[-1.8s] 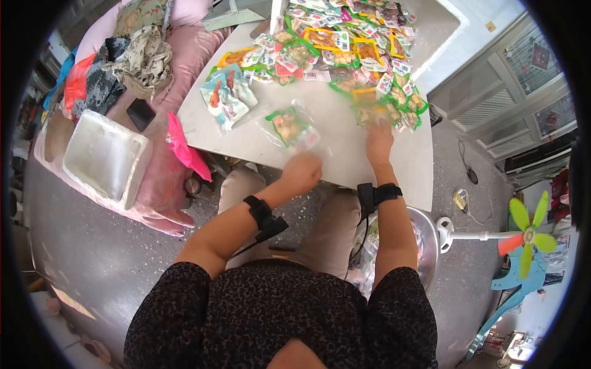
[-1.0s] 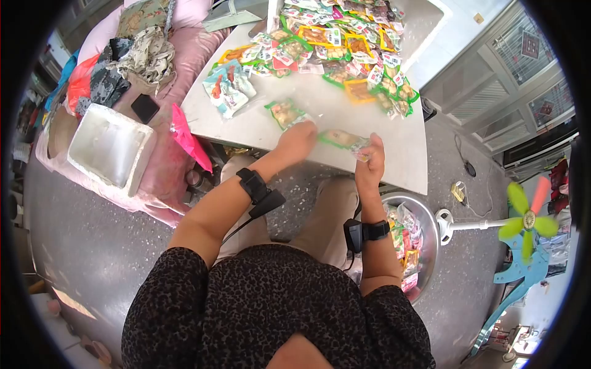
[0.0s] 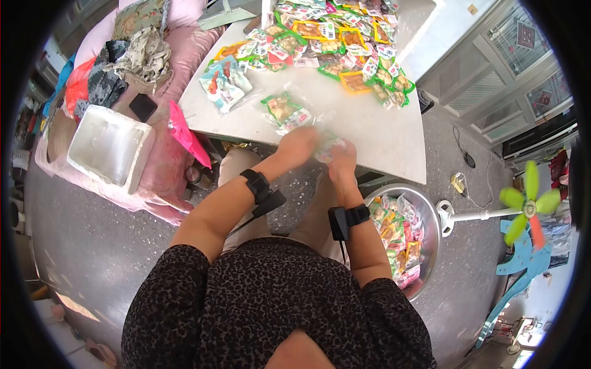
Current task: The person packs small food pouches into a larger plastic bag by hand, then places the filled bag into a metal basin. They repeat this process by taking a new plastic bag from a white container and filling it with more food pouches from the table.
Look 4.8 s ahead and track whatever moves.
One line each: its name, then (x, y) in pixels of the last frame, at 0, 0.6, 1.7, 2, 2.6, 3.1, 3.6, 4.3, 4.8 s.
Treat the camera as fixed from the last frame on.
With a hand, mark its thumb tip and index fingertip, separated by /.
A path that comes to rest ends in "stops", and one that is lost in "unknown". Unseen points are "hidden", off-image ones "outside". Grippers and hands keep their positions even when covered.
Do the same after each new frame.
green food pouch: (328, 147) (341, 145) (302, 122) (305, 123) (301, 114) (293, 104) stops
green food pouch: (388, 94) (388, 94) (388, 94) (388, 94) (388, 94) (388, 94) (388, 94) (390, 90) (362, 136)
left hand: (314, 140)/(315, 137) (305, 133)/(302, 132) (318, 142)/(321, 136) (319, 146)/(318, 141) (318, 139)/(318, 137) (316, 134)/(316, 129) (313, 137)/(311, 138) stops
right hand: (332, 146)/(337, 138) (357, 151)/(361, 141) (328, 129)/(326, 123) (320, 141)/(332, 138) (326, 127)/(327, 122) (317, 114)/(312, 110) (385, 106)/(393, 103) (407, 101)/(407, 99) (382, 145)/(385, 138)

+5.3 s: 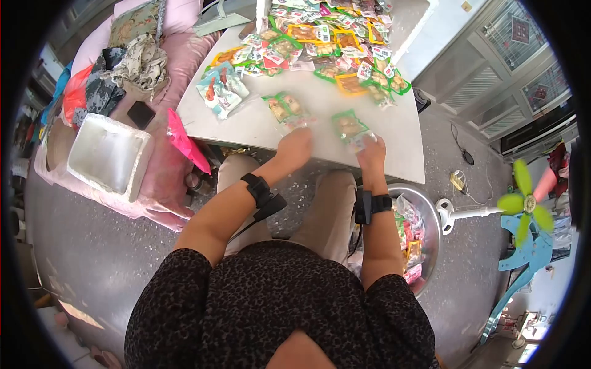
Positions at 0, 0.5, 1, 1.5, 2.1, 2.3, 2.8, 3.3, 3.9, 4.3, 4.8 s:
clear plastic zip bag: (289, 113) (291, 117) (295, 119) (290, 124) (285, 119) (287, 119) (298, 115) (300, 170) (301, 183) (299, 203) (341, 230)
green food pouch: (353, 130) (342, 157) (321, 141) (295, 128) (285, 117) (286, 115) hidden hidden hidden hidden hidden
left hand: (310, 140)/(308, 140) (317, 140)/(315, 139) (320, 146)/(321, 142) (316, 150)/(316, 145) (303, 163)/(312, 144) (296, 154)/(307, 136) (294, 110)/(295, 107) (283, 127)/(284, 133) (279, 138)/(281, 144) (269, 149)/(270, 155) (273, 160)/(275, 164)
right hand: (365, 136)/(367, 130) (355, 159)/(355, 152) (324, 139)/(326, 130) (316, 145)/(310, 140) (313, 140)/(311, 138) (322, 146)/(321, 144) (337, 142)/(347, 128) (332, 149)/(330, 143) (337, 153)/(332, 151) (345, 155)/(341, 157) (348, 173)/(344, 168)

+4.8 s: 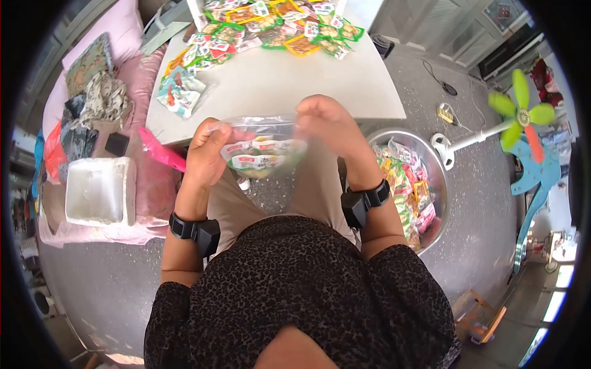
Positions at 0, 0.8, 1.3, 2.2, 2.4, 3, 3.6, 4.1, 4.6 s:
clear plastic zip bag: (262, 148) (392, 158) (410, 211) (395, 193) stops
clear plastic zip bag: hidden hidden hidden hidden hidden hidden (100, 197) (111, 151) (257, 141)
left hand: (224, 128)/(229, 132) (265, 145)/(268, 147) (258, 166)/(258, 167) (252, 167)/(253, 167) (241, 162)/(243, 162) (106, 173)/(101, 171) (105, 192)/(107, 195) (106, 149)/(114, 145) (224, 102)/(242, 98)
right hand: (303, 117)/(298, 114) (405, 163)/(406, 165) (424, 211)/(425, 214) (366, 183)/(366, 182) (344, 152)/(345, 146) (304, 153)/(304, 146) (304, 152)/(304, 145) (307, 143)/(308, 136) (271, 118)/(248, 119)

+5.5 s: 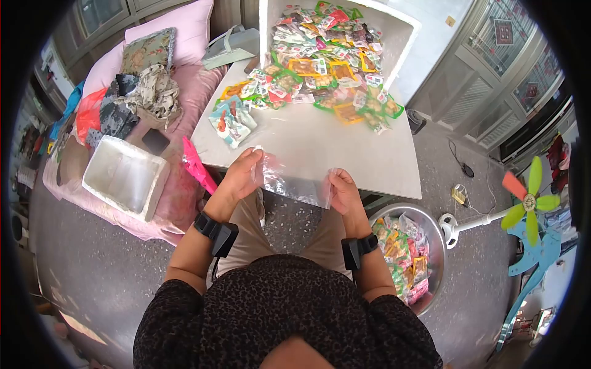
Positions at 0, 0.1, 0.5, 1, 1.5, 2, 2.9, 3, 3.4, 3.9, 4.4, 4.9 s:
clear plastic zip bag: (293, 182) (289, 179) (294, 157) (283, 153) (286, 152) (283, 149) (287, 140) (287, 140) (287, 141) (284, 142) stops
green food pouch: hidden hidden hidden hidden hidden hidden (374, 120) (374, 121) (365, 144) (354, 150) (360, 142) (349, 143)
green food pouch: hidden hidden hidden hidden hidden hidden hidden hidden (368, 139) (361, 151) (366, 158) (366, 158)
left hand: (259, 151)/(264, 154) (254, 148)/(257, 151) (282, 153)/(278, 144) (307, 162)/(302, 161) (308, 164)/(306, 166) (297, 157)/(296, 159) (305, 158)/(304, 156) stops
right hand: (331, 174)/(331, 173) (329, 167)/(329, 166) (311, 157)/(314, 155) (313, 155)/(309, 156) (312, 155)/(309, 156) (315, 156)/(314, 154) (385, 125)/(388, 128) (382, 126)/(387, 128) (378, 152)/(389, 148) (370, 157)/(372, 154) (372, 144)/(375, 141) (366, 140)/(362, 136)

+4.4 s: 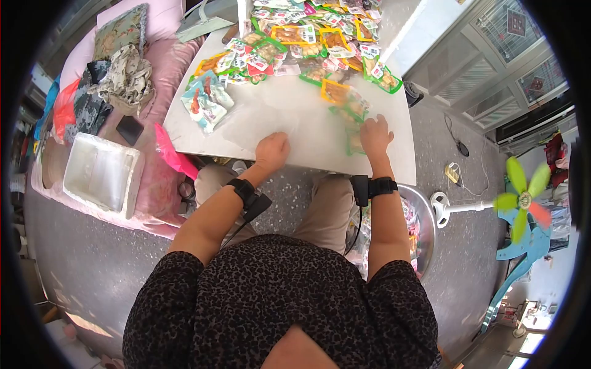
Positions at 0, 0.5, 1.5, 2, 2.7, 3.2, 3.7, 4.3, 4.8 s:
clear plastic zip bag: (262, 124) (261, 126) (278, 132) (279, 134) (277, 128) stops
green food pouch: (352, 123) (339, 125) (297, 140) (294, 138) (282, 125) stops
green food pouch: (356, 141) (356, 141) (356, 141) (356, 141) (363, 143) (371, 140) (344, 160) (334, 135) (336, 130)
left hand: (286, 141)/(285, 140) (289, 142)/(286, 142) (308, 149)/(306, 147) (312, 157)/(310, 155) (301, 153)/(298, 153) (302, 153)/(300, 151) (308, 149)/(305, 148) (304, 152)/(304, 142) (305, 153)/(301, 153)
right hand: (365, 125)/(369, 122) (359, 124)/(354, 118) (320, 144)/(315, 143) (316, 150)/(314, 151) (342, 145)/(356, 135) (375, 148)/(375, 143) (360, 168)/(355, 164) (357, 120)/(362, 118) (345, 144)/(356, 143)

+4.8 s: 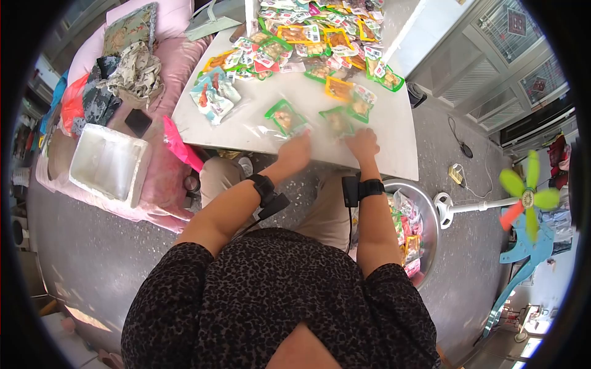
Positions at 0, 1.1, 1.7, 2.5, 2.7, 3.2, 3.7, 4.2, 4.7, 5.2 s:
green food pouch: (287, 118) (287, 120) (284, 120) (268, 127) stops
green food pouch: (339, 124) (333, 152) (316, 142) (284, 119) (284, 115) (284, 114) (282, 112) (284, 116) stops
green food pouch: (361, 104) (361, 104) (361, 104) (361, 104) (361, 104) (361, 100) (367, 113) (325, 174) (325, 183) (335, 174)
left hand: (308, 145)/(305, 146) (314, 141)/(313, 135) (317, 146)/(315, 141) (308, 147)/(312, 139) (306, 144)/(308, 137) (299, 149)/(297, 149) (300, 149)/(298, 147) (330, 162)/(327, 145) (316, 165)/(321, 159) (303, 162)/(300, 148)
right hand: (348, 138)/(358, 138) (349, 148)/(350, 146) (326, 140)/(326, 133) (298, 137)/(293, 137) (297, 137)/(293, 136) (354, 112)/(366, 100) (362, 119)/(368, 110) (339, 168)/(339, 164) (347, 189)/(338, 177) (348, 178)/(346, 173)

